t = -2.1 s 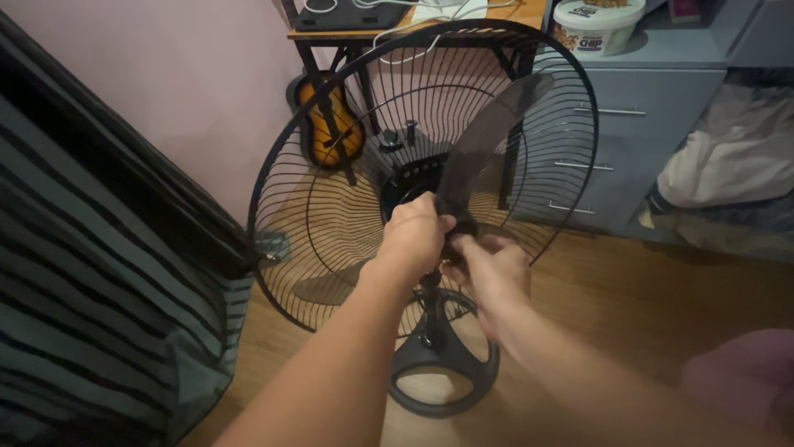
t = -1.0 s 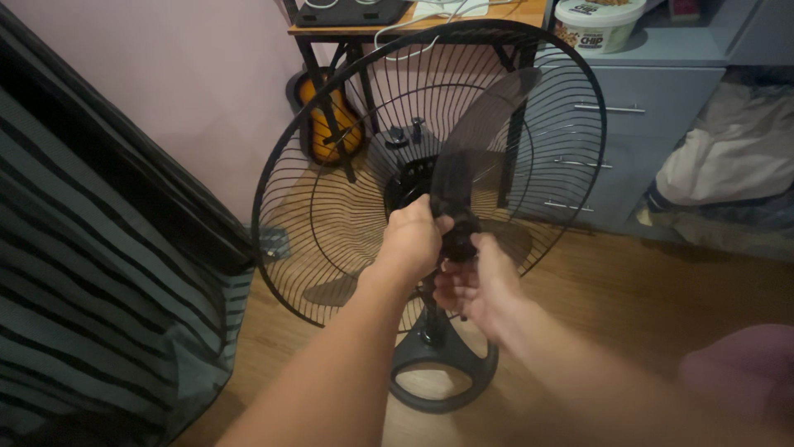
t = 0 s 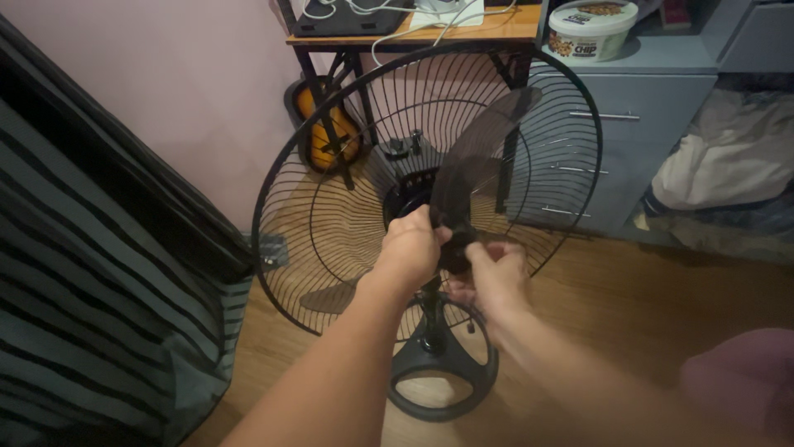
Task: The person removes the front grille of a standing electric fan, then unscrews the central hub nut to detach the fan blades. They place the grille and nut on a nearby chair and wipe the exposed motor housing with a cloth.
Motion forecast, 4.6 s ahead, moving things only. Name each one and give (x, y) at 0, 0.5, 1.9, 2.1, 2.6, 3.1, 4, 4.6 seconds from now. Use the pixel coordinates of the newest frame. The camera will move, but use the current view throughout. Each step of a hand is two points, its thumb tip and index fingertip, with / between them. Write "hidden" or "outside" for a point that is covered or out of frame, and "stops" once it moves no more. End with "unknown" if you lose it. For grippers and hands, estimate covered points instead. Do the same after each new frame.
right hand: (473, 248)/(486, 248) (462, 245)/(482, 248) (476, 246)/(447, 268) (438, 263)/(475, 252) (458, 249)/(454, 259) (473, 246)/(451, 265) (477, 259)/(444, 285) (427, 260)/(474, 243)

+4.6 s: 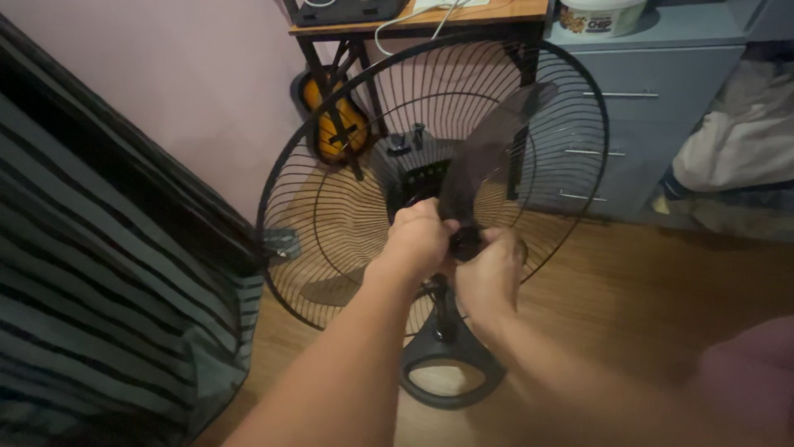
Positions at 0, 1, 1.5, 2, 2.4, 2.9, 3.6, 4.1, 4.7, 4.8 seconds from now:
right hand: (433, 252)/(481, 234) (476, 231)/(462, 241) (480, 239)/(473, 255) (460, 253)/(480, 271) (468, 244)/(464, 267) (484, 238)/(452, 279) (460, 252)/(475, 272) (484, 240)/(464, 268) (447, 248)/(482, 227) (450, 250)/(474, 247)

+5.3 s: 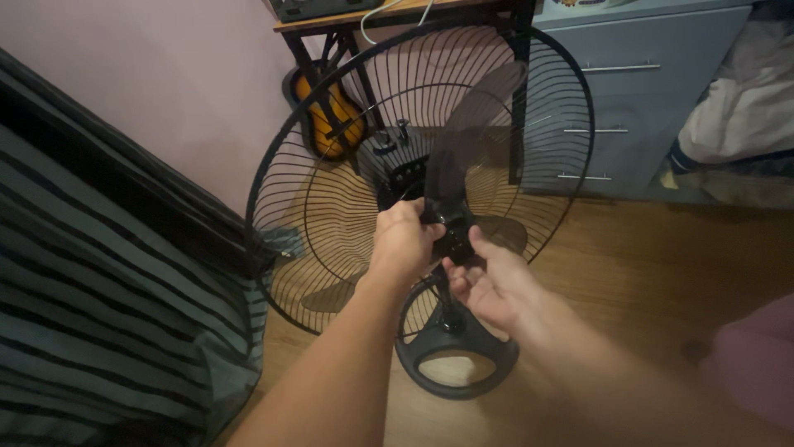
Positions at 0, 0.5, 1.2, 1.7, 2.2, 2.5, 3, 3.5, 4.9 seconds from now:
left hand: (440, 228)/(435, 209) (435, 223)/(426, 202) (443, 223)/(424, 196) (437, 227)/(430, 208) stops
right hand: (476, 230)/(458, 242) (471, 231)/(458, 254) (456, 239)/(461, 255) (479, 242)/(469, 237) (432, 250)/(474, 232) (440, 241)/(462, 251) (454, 225)/(452, 247) (476, 225)/(447, 252) (440, 238)/(472, 222)

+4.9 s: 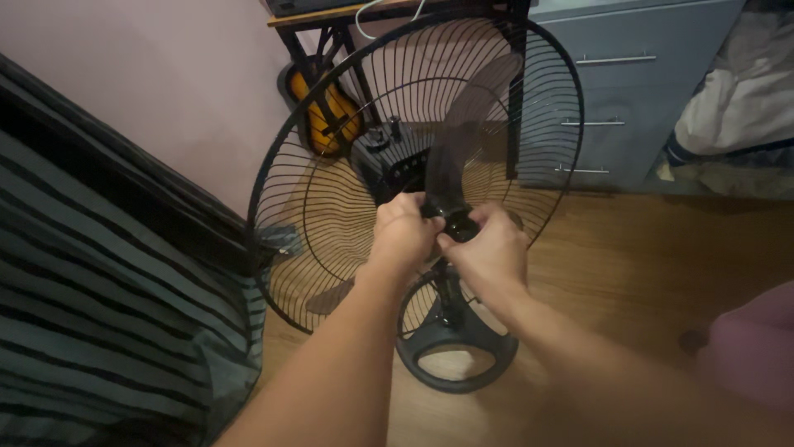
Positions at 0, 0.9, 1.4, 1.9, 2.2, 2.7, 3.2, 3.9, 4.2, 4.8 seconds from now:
black round hub nut: (462, 227) (461, 233) (460, 238) (460, 243) (455, 237) (466, 229) (457, 241) (454, 243) (458, 240) (481, 269)
left hand: (439, 220)/(433, 201) (441, 223)/(423, 199) (447, 229)/(430, 210) (445, 225)/(431, 214) (442, 223)/(431, 215) (443, 226)/(438, 221) (446, 217)/(433, 208) (442, 222)/(429, 217) (437, 219)/(430, 216) (438, 218)/(430, 204)
right hand: (441, 234)/(474, 218) (441, 240)/(471, 237) (441, 253)/(474, 263) (480, 231)/(453, 267) (458, 237)/(481, 232) (444, 240)/(481, 222) (449, 233)/(450, 241) (473, 233)/(456, 258) (441, 240)/(458, 260) (499, 264)/(476, 289)

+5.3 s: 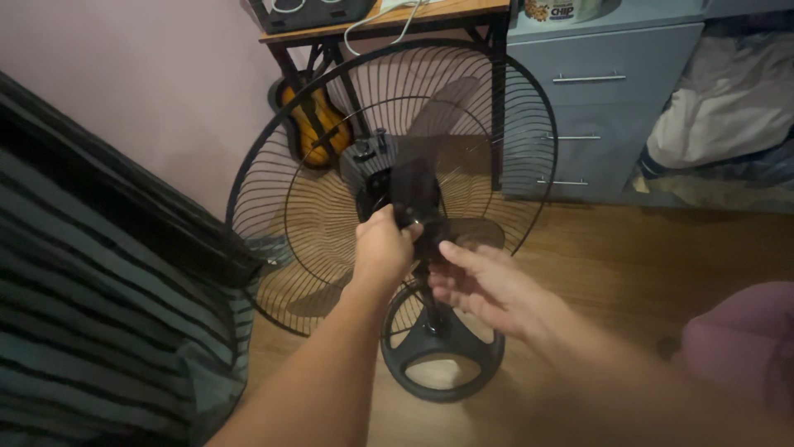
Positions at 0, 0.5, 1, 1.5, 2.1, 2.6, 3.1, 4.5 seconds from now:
black round hub nut: (437, 248) (458, 244) (465, 240) (580, 261) outside outside outside hidden
translucent dark three-blade fan propeller: (419, 227) (424, 222) (436, 210) stops
left hand: (415, 226)/(405, 220) (428, 215)/(412, 194) (435, 217)/(403, 174) (585, 218)/(582, 202) outside outside outside (449, 211)/(446, 208)
right hand: (449, 246)/(450, 253) (466, 246)/(464, 250) (473, 245)/(474, 239) (568, 250)/(553, 246) outside outside outside (495, 250)/(492, 239)

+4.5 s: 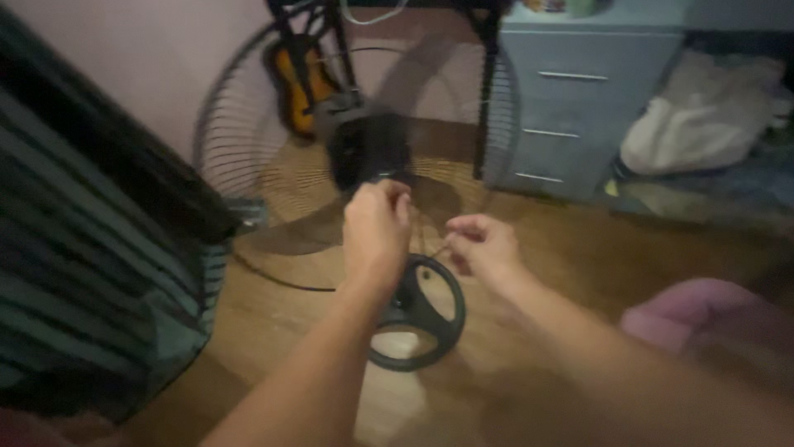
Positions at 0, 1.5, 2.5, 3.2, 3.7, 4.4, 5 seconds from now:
translucent dark three-blade fan propeller: (387, 183) (303, 172) (293, 177) (286, 184) (283, 191) (377, 218) (773, 264)
left hand: (403, 197)/(401, 194) (364, 199)/(339, 183) (367, 208)/(339, 189) (362, 210)/(341, 195) (357, 209)/(346, 195) (423, 235)/(408, 212) (698, 286)/(678, 258)
right hand: (453, 238)/(450, 227) (380, 210)/(383, 156) (378, 207)/(380, 155) (368, 209)/(375, 166) (373, 210)/(367, 174) (438, 234)/(449, 189) (714, 300)/(723, 274)

